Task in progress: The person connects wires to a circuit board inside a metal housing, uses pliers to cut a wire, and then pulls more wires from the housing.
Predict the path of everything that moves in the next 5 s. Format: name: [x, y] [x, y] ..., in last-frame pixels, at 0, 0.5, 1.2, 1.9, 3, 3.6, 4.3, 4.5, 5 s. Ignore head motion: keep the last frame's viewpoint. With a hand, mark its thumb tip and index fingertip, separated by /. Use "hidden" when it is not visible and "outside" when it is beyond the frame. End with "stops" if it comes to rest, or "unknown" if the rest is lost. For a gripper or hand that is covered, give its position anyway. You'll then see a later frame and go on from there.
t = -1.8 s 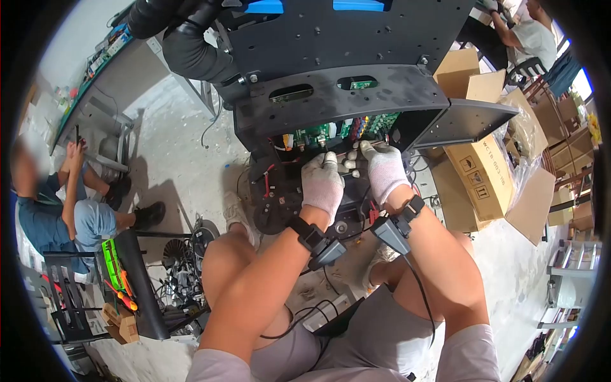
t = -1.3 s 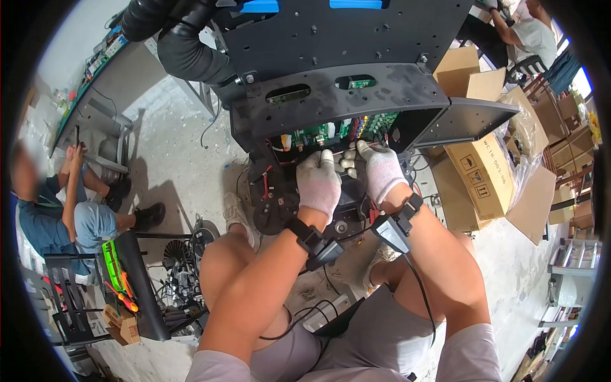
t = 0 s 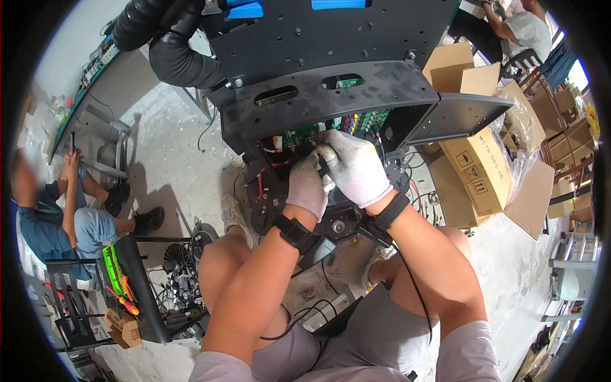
thin screwdriver with reddish shaft: [321, 160] [320, 158] hidden hidden [326, 178] [325, 178] [325, 177] [324, 176] [324, 171]
left hand: [321, 157]/[324, 153] [326, 172]/[322, 158] [325, 159]/[317, 152] [326, 166]/[316, 153] [340, 197]/[334, 206] [338, 194]/[338, 202] [331, 186]/[338, 196] [336, 194]/[336, 193] [334, 191]/[345, 199]
right hand: [323, 149]/[325, 144] [318, 146]/[318, 138] [297, 158]/[296, 151] [302, 163]/[300, 156] [324, 172]/[326, 171] [325, 168]/[326, 166] [321, 168]/[320, 171] [319, 168]/[320, 169] [323, 160]/[322, 166]

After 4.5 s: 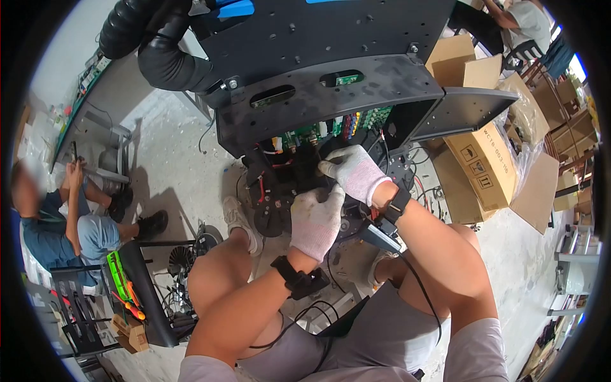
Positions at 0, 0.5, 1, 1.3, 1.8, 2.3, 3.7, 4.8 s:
left hand: [339, 195]/[339, 193] [337, 192]/[349, 199] [339, 189]/[331, 196] [336, 186]/[342, 184] [332, 180]/[335, 190] [333, 180]/[338, 183] [330, 176]/[335, 182] [299, 171]/[308, 175]
right hand: [322, 168]/[323, 169] [325, 160]/[325, 166] [323, 169]/[327, 169] [322, 167]/[329, 169] [318, 166]/[327, 168] [318, 166]/[327, 165] [319, 162]/[325, 165] [329, 192]/[333, 187]

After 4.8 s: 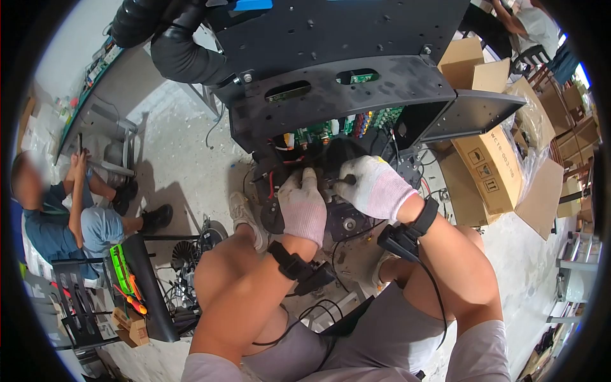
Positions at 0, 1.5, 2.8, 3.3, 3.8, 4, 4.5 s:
thin screwdriver with reddish shaft: [334, 180] [313, 183] [318, 182] [307, 178] [316, 169] [320, 165] [338, 235]
left hand: [310, 168]/[318, 173] [322, 194]/[327, 203] [319, 199]/[330, 198] [305, 193]/[309, 189] [307, 181]/[307, 179] [307, 169]/[313, 169] [316, 150]/[330, 151]
right hand: [340, 190]/[344, 185] [307, 166]/[309, 169] [323, 170]/[317, 167] [312, 172]/[313, 170] [314, 169]/[317, 165] [322, 176]/[321, 166] [320, 259]/[314, 241]

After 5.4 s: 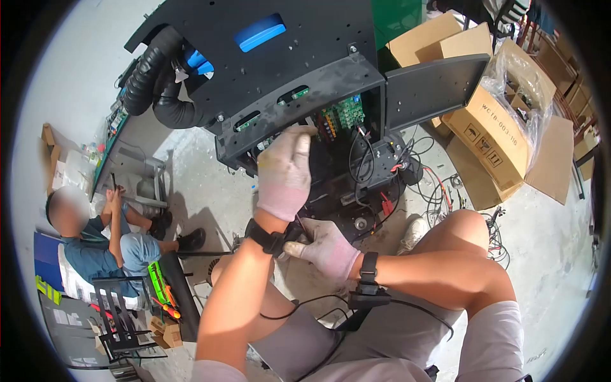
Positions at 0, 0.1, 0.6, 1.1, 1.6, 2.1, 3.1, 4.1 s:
thin screwdriver with reddish shaft: [302, 225] [301, 226] [314, 179] [303, 164] [300, 187] [299, 189] [297, 185] [294, 183]
left hand: [311, 137]/[316, 133] [289, 139]/[299, 138] [299, 186]/[307, 186] [301, 193]/[307, 194] [302, 194]/[308, 201] [311, 200]/[308, 203] [299, 190]/[300, 195] [297, 189]/[298, 193]
right hand: [286, 245]/[288, 236] [284, 248]/[287, 237] [315, 186]/[318, 188] [303, 177]/[309, 177] [299, 185]/[298, 182] [297, 183]/[296, 183] [293, 186]/[294, 179] [292, 180]/[298, 179]

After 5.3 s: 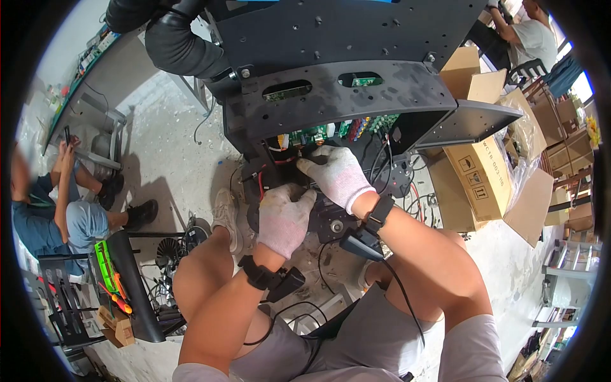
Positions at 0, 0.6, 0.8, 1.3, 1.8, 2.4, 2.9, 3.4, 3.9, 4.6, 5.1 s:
thin screwdriver with reddish shaft: [307, 180] [315, 189] [318, 195] [326, 195] [333, 195] [318, 205] [321, 245] [327, 181] [339, 163] [330, 165] [324, 170]
red wire with lug: [261, 175] [261, 175] [261, 175] [261, 175] [261, 175] [261, 175] [261, 175] [261, 175] [261, 175] [252, 176] [259, 191]
left hand: [312, 193]/[307, 196] [317, 201]/[311, 199] [319, 208]/[323, 213] [328, 233]/[330, 209] [332, 205]/[341, 216] [72, 284]/[76, 277] [112, 331]/[105, 329] [87, 256]/[91, 247] [245, 179]/[249, 168] [236, 194]/[241, 187] [254, 187]/[253, 170]
right hand: [302, 164]/[309, 162] [315, 148]/[320, 154] [334, 138]/[338, 144] [319, 252]/[332, 231] [337, 192]/[348, 196] [319, 221]/[325, 224] [316, 234]/[316, 237] [327, 203]/[324, 204] [344, 177]/[337, 174] [332, 177]/[331, 175] [327, 181]/[327, 179]

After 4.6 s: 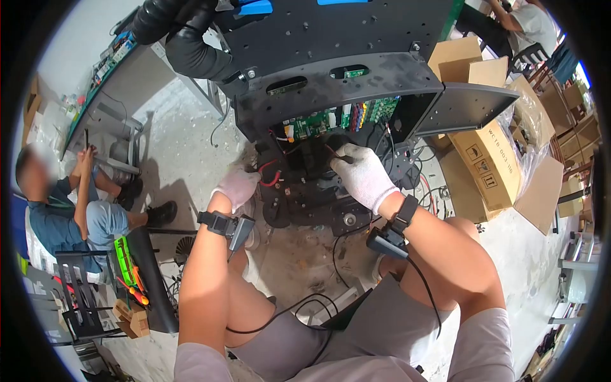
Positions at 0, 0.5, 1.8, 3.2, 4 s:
thin screwdriver with reddish shaft: [333, 153] [327, 157] [303, 177] [303, 156] [301, 191]
red wire with lug: [264, 169] [271, 182] [268, 196] [255, 185] [282, 195]
black wire with copper lug: [280, 148] [281, 146] [248, 171] [221, 156] [238, 177]
left hand: [250, 186]/[255, 180] [266, 178]/[265, 163] [259, 186]/[259, 186] [234, 183]/[233, 179] [267, 195]/[273, 187]
right hand: [335, 163]/[335, 162] [330, 167]/[331, 166] [310, 184]/[310, 170] [301, 165]/[298, 155] [301, 203]/[299, 180]

